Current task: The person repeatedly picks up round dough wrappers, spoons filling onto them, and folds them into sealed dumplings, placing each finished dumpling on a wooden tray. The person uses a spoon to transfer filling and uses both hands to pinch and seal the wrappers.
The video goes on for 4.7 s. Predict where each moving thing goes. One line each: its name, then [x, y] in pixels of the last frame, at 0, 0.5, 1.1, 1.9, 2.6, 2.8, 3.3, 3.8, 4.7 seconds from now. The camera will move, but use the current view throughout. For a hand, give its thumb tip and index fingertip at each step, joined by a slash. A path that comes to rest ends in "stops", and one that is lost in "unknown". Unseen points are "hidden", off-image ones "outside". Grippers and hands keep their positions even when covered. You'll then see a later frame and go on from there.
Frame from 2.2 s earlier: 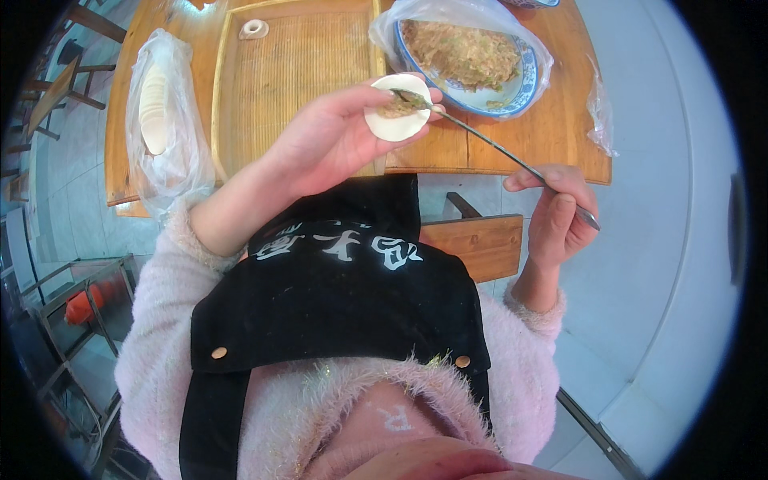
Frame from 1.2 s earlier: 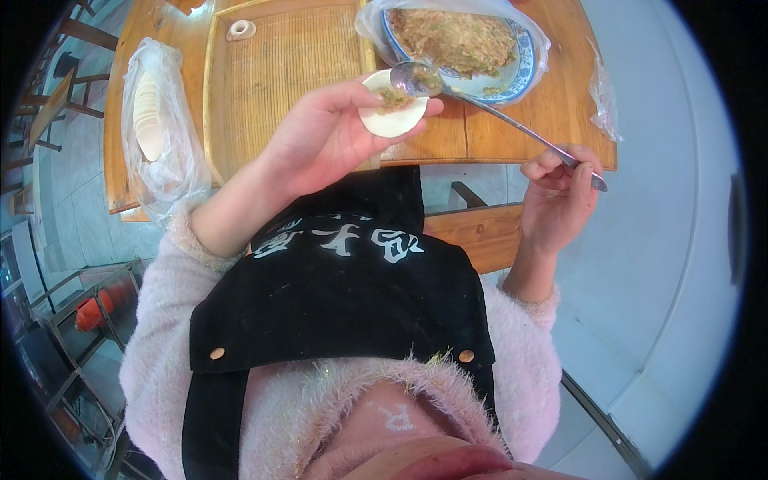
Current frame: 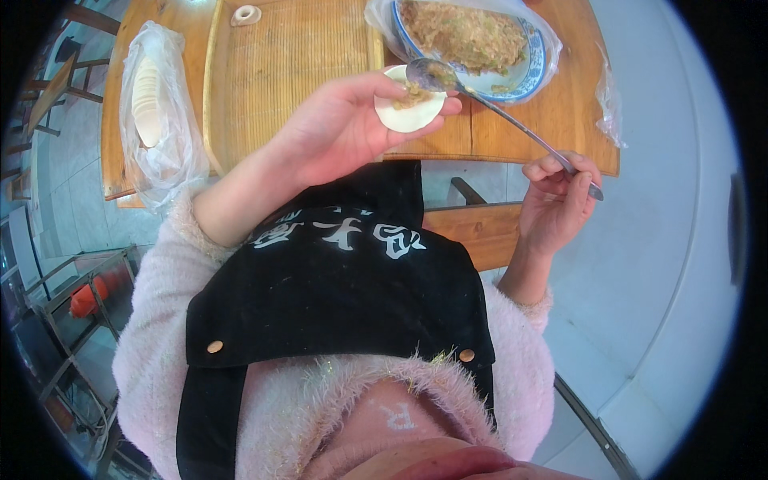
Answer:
long metal spoon: [505, 116] [501, 121] [508, 127] [517, 92] [504, 82] [507, 82] [503, 95] [486, 121] [496, 112]
round dough wrapper: [409, 100] [417, 104] [416, 108] [404, 103] [386, 89] [378, 85] [380, 86] stops
left hand: [398, 77]/[434, 83] [399, 70]/[447, 79] [411, 92]/[443, 84] [388, 78]/[425, 83] [371, 63]/[403, 69] [362, 57]/[399, 63] unknown
right hand: [588, 179]/[573, 156] [579, 183]/[566, 164] [581, 196]/[571, 176] [557, 122]/[545, 106] [565, 109]/[547, 95] [569, 111]/[552, 97] [584, 149]/[567, 126] [551, 184]/[540, 166] [573, 184]/[565, 162]

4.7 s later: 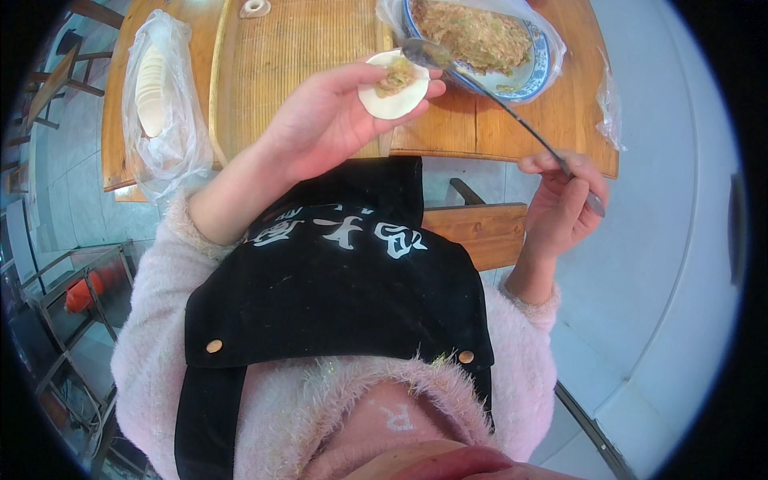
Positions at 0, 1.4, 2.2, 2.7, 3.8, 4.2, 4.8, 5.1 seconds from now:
long metal spoon: [505, 109] [476, 142] [529, 73] stops
round dough wrapper: [394, 84] [391, 85] [396, 79] [401, 87] [392, 80] [389, 72] stops
left hand: [377, 64]/[415, 58] [363, 54]/[413, 54] [362, 47]/[419, 37] [366, 51]/[430, 47] [351, 53]/[414, 49] [350, 59]/[406, 34] [364, 63]/[397, 27] [361, 64]/[397, 32]
right hand: [578, 181]/[570, 160] [532, 217]/[522, 197] [567, 122]/[564, 113] [413, 132]/[404, 122] [381, 114]/[396, 109] [399, 85]/[411, 83] [388, 71]/[415, 63] [388, 69]/[414, 61]

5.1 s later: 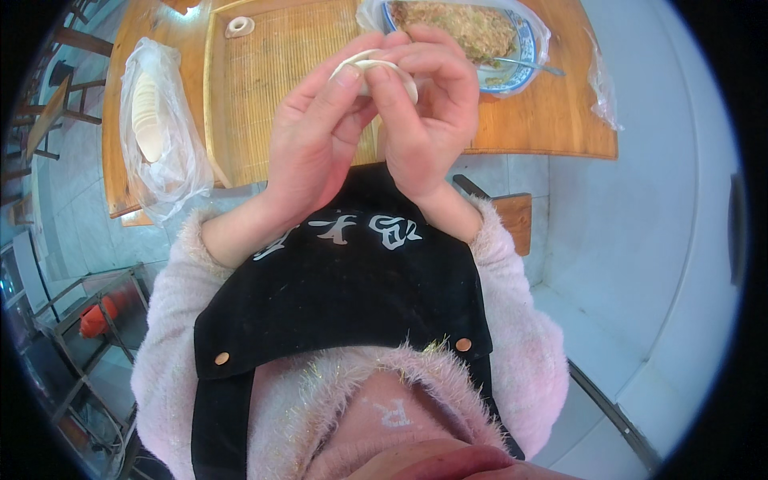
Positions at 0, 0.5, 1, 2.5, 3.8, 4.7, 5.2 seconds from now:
round dough wrapper: [373, 74] [373, 71] [374, 76] [374, 105] [369, 108] [342, 120] [326, 101]
left hand: [341, 74]/[375, 38] [333, 59]/[378, 30] [322, 55]/[376, 31] [340, 99]/[346, 92] [361, 116]/[356, 103] [319, 113]/[325, 103] [303, 99]/[320, 84]
right hand: [370, 75]/[393, 65] [376, 71]/[408, 34] [406, 96]/[393, 77] [377, 111]/[376, 86] [379, 102]/[374, 92] [352, 100]/[348, 96] [335, 92]/[333, 83]

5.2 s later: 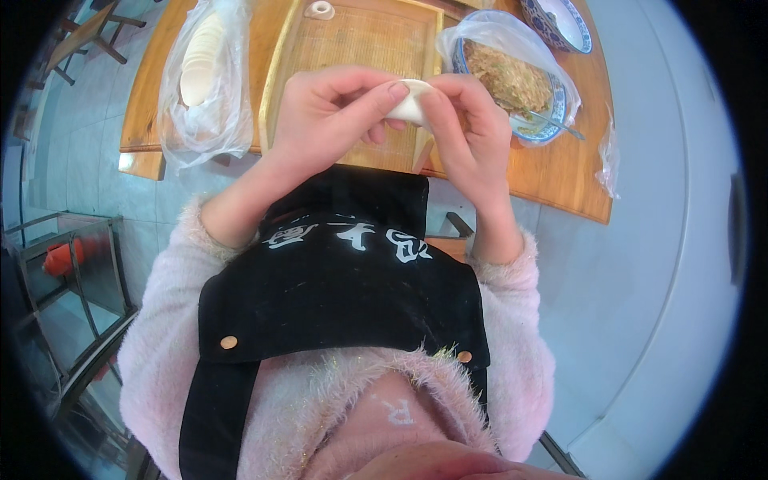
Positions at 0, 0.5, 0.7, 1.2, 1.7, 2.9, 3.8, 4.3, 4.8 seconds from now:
round dough wrapper: [409, 103] [406, 107] [408, 101] [416, 87] [421, 97] [423, 100] [412, 88] [388, 90] [367, 80]
left hand: [393, 94]/[406, 87] [394, 93]/[403, 92] [391, 88]/[403, 82] [388, 81]/[407, 65] [391, 90]/[410, 69] [389, 120]/[400, 102] [391, 126]/[393, 100] [377, 128]/[375, 99] [336, 117]/[333, 59]
right hand: [422, 98]/[419, 90] [419, 95]/[420, 92] [423, 91]/[421, 87] [438, 89]/[427, 79] [444, 103]/[432, 74] [434, 130]/[440, 84] [416, 115]/[432, 64] [388, 109]/[414, 62] [381, 85]/[364, 64]

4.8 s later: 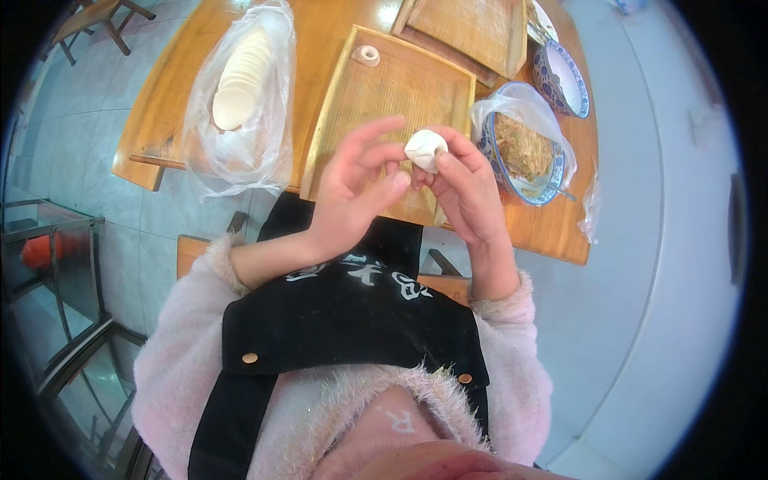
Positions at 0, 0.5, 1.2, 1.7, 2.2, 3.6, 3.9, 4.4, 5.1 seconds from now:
long metal spoon: [545, 182] [545, 182] [545, 182] [545, 182] [545, 182] [518, 172] [535, 198] [528, 206] [528, 198]
round dough wrapper: [426, 150] [405, 72] [398, 68] stops
round dough wrapper: [232, 109] [232, 109] [232, 109] [231, 111] [237, 109] [446, 187] [448, 183] [461, 179] [466, 172]
left hand: [399, 182]/[399, 124] [371, 185]/[384, 139] [360, 208]/[376, 197] [312, 241]/[321, 236] [293, 231]/[317, 219] [454, 173]/[456, 165] [453, 160]/[461, 161] [462, 151]/[476, 159] [468, 146]/[482, 160]
right hand: [437, 157]/[419, 131] [406, 71]/[406, 70] [348, 68]/[348, 49] [238, 100]/[228, 96] [246, 104]/[241, 100] [556, 178]/[551, 175] [561, 216]/[559, 204] [529, 213]/[538, 200] [550, 222]/[547, 211]

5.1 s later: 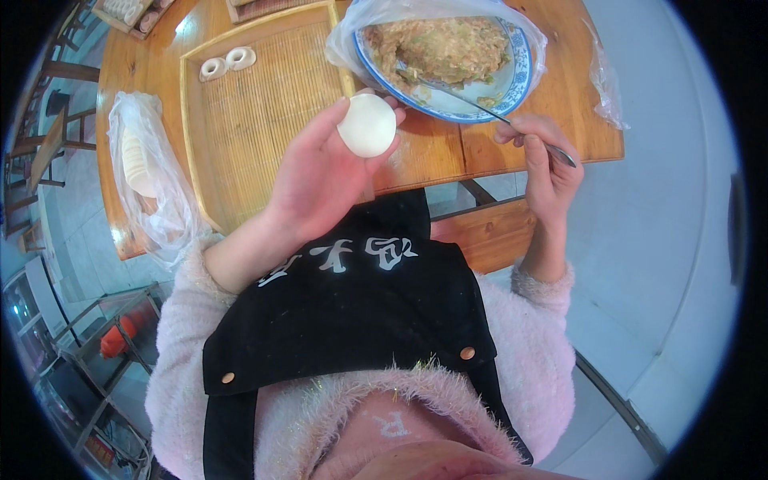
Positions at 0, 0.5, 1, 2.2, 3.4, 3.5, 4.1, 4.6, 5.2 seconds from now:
long metal spoon: [487, 110] [490, 103] [479, 85] [472, 94] [425, 218] [424, 224] [476, 187] [510, 146] [513, 126]
round dough wrapper: [366, 125] [365, 123] [357, 121] [348, 114] [349, 119] [350, 122] [353, 133] [358, 130] [354, 149]
left hand: [340, 97]/[383, 96] [336, 94]/[380, 92] [327, 94]/[371, 90] [317, 91]/[360, 83] [322, 105]/[367, 86] [324, 108]/[371, 90] [326, 127]/[378, 103] [331, 114]/[379, 95] [331, 135]/[375, 111]
right hand: [527, 137]/[514, 124] [538, 127]/[519, 113] [540, 101]/[518, 92] [534, 113]/[516, 102] [508, 214]/[493, 202] [505, 219]/[494, 212] [564, 226]/[554, 199] [579, 191]/[568, 165] [554, 148]/[546, 128]

